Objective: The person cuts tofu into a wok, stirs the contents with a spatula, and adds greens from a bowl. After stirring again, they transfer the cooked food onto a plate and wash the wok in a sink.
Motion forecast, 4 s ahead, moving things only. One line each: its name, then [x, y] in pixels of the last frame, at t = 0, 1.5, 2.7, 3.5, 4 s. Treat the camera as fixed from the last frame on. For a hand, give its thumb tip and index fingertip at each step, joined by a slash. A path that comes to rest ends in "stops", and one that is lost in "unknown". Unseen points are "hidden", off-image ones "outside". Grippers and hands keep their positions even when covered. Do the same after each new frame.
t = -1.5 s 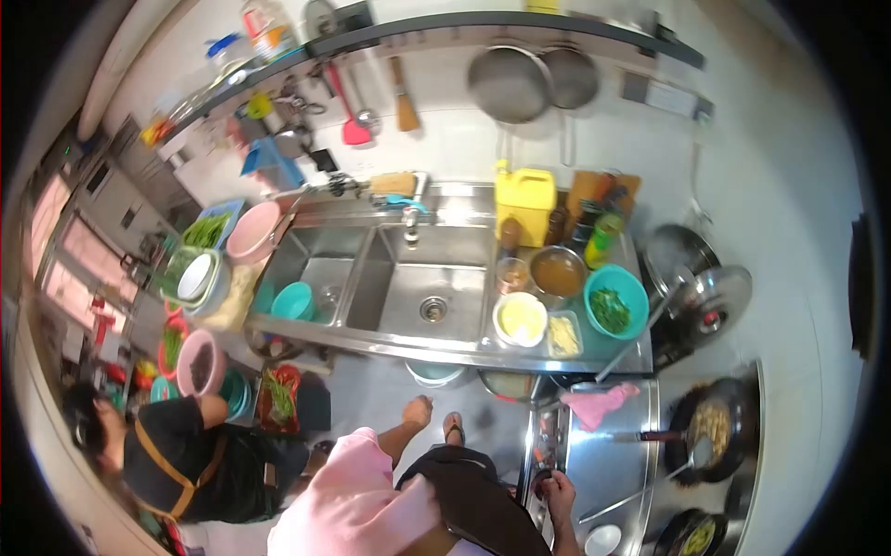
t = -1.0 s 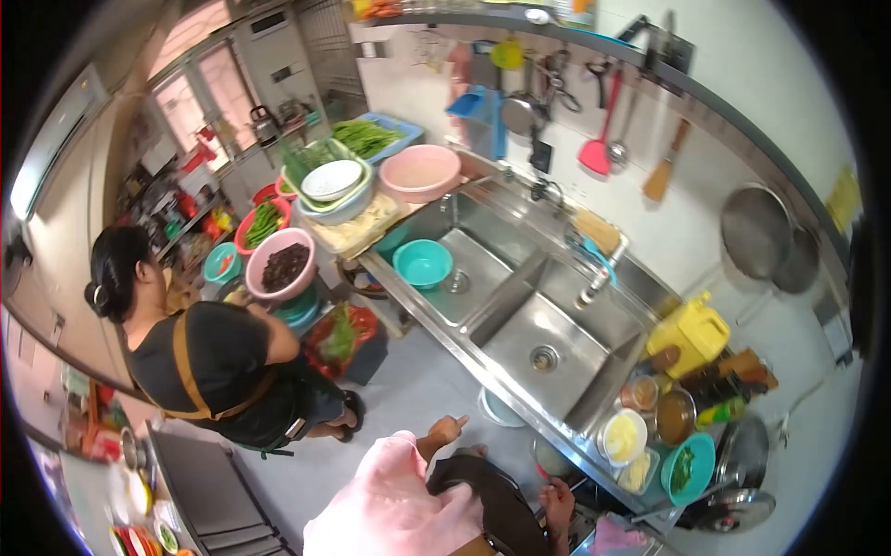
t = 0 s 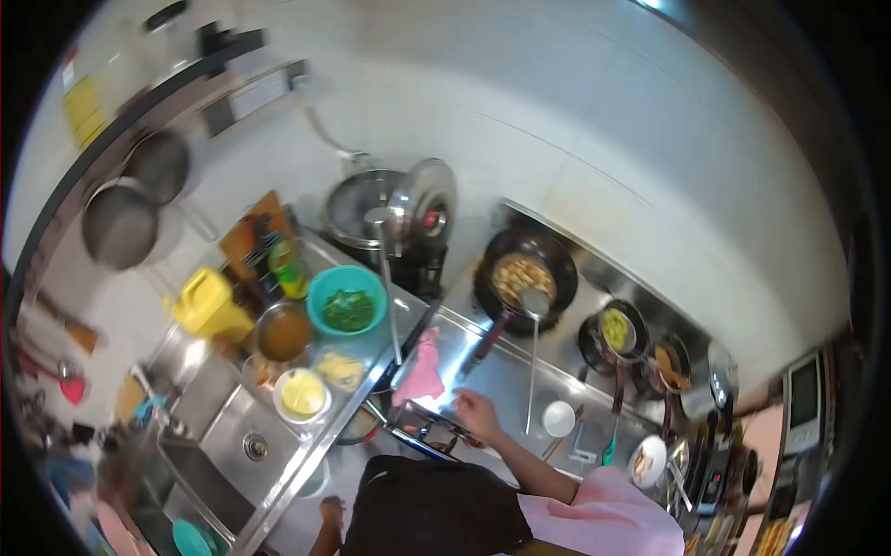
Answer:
long metal spatula: [535, 347] [567, 319] [562, 295] [550, 296] [592, 290]
left hand: [340, 489]/[342, 488] [302, 474]/[282, 457] stops
right hand: [461, 401]/[455, 393] [605, 349]/[603, 344] [594, 319]/[592, 314] [592, 317]/[584, 312] [628, 297]/[626, 293]

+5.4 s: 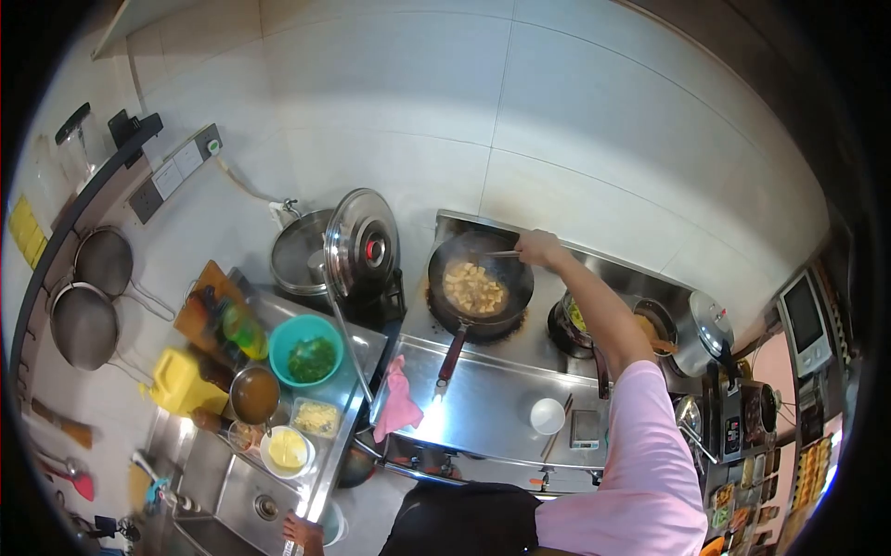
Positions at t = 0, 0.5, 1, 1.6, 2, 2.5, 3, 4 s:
long metal spatula: [493, 254] [509, 279] [514, 304] [494, 296] [475, 273] [484, 265] [510, 284] [522, 308]
right hand: [526, 254]/[526, 254] [566, 281]/[548, 274] [552, 296]/[549, 294] [535, 278]/[534, 277] [497, 266]/[500, 269] [482, 249]/[485, 253] [536, 282]/[541, 290] [558, 329]/[555, 325]

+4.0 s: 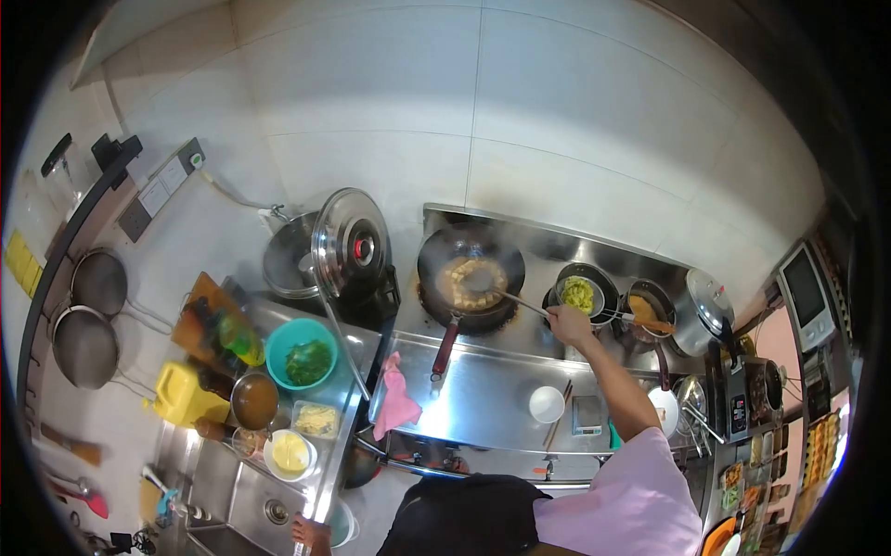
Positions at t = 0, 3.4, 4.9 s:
long metal spatula: [512, 297] [486, 295] [475, 304]
right hand: [550, 316]/[547, 312] [498, 330]/[488, 333] [471, 338]/[466, 342]

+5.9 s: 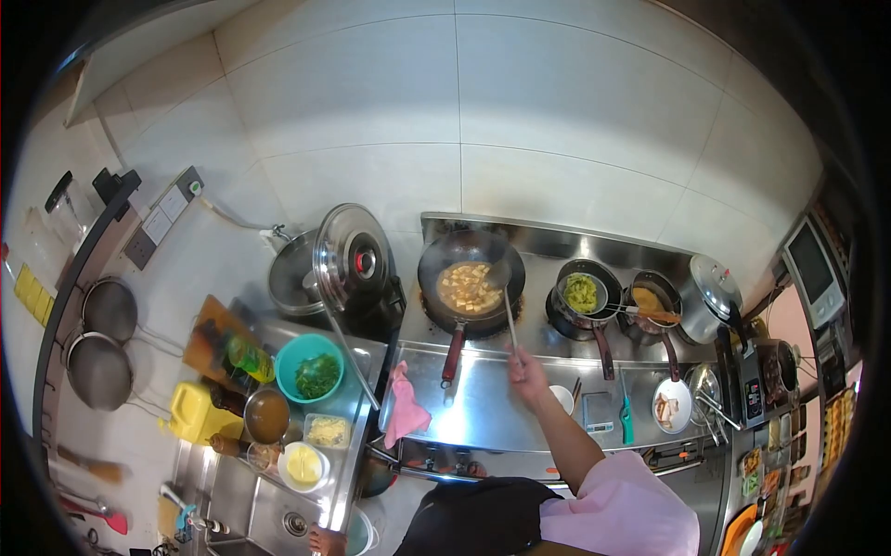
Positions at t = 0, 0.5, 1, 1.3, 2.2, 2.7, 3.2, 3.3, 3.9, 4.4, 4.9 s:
long metal spatula: [507, 309] [485, 296] [474, 323] stops
left hand: [340, 526]/[313, 526] [338, 526]/[317, 525] [339, 529]/[323, 528] [341, 525]/[326, 525] [430, 495]/[427, 502] [522, 506]/[519, 496] [631, 537]/[625, 530] [639, 544]/[635, 537] [690, 555]/[684, 553] outside outside
right hand: [520, 347]/[508, 347] [487, 340]/[491, 335] [484, 351]/[481, 353] [504, 398]/[500, 396] [554, 503]/[555, 499] outside outside outside unknown

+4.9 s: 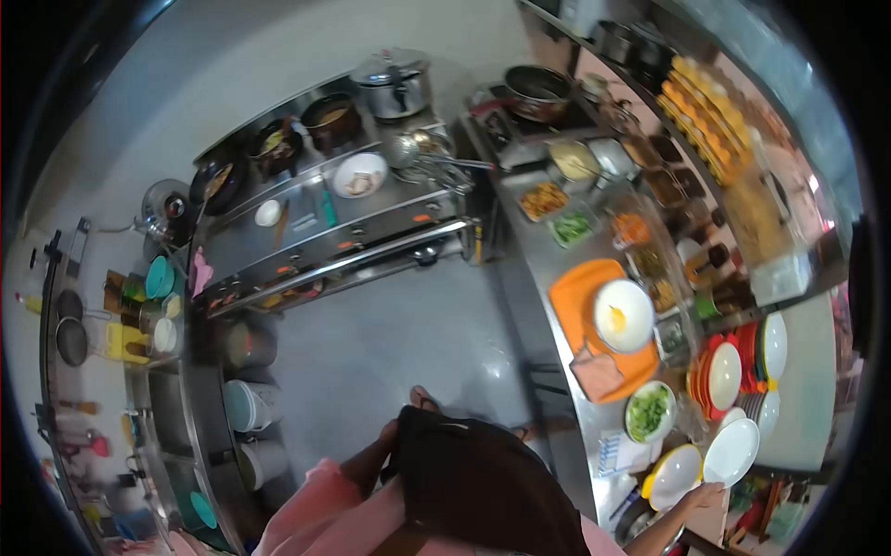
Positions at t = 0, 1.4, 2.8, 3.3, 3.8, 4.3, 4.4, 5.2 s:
white plate: [731, 453] [243, 253] hidden hidden hidden hidden [488, 11] hidden
clear plastic container lid: hidden hidden hidden hidden hidden hidden [653, 78] [548, 193]
left hand: [411, 431]/[407, 430] [182, 301]/[184, 303] [345, 274]/[348, 275] [452, 225]/[453, 229] [482, 209]/[480, 211] [523, 140]/[529, 152] [544, 124]/[555, 143] [529, 187]/[532, 181]
right hand: [722, 483]/[721, 484] [255, 263]/[262, 257] [473, 318]/[479, 315] [778, 52]/[781, 55] unknown

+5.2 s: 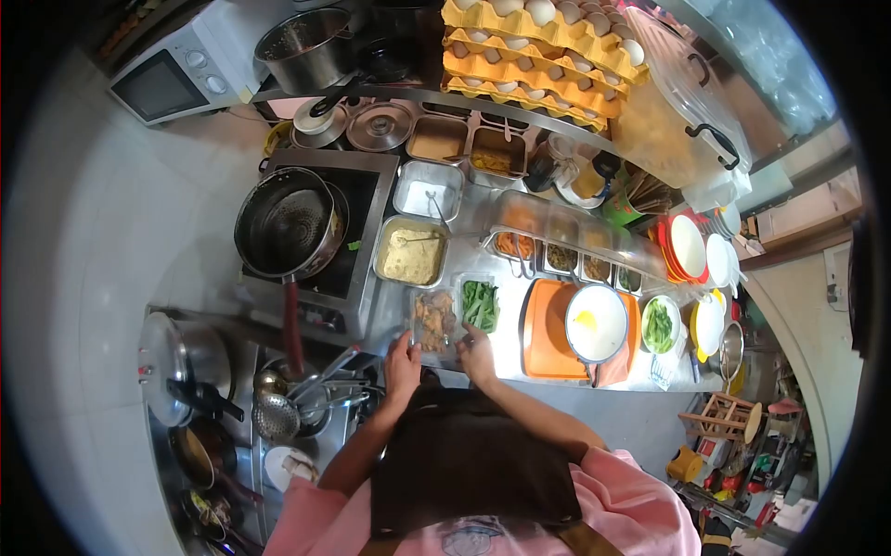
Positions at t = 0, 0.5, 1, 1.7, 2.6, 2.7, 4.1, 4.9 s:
left hand: [418, 346]/[409, 333] [412, 345]/[407, 332] [405, 351]/[399, 336] [407, 347]/[402, 311] [409, 323]/[407, 320] [407, 325]/[399, 314] [470, 327]/[466, 296] [404, 450]/[383, 436]
right hand: [463, 344]/[463, 326] [454, 343]/[457, 325] [448, 349]/[458, 319] [444, 341]/[450, 294] [444, 347]/[444, 291] [445, 348]/[445, 291] [499, 352]/[497, 349] [489, 414]/[484, 411]

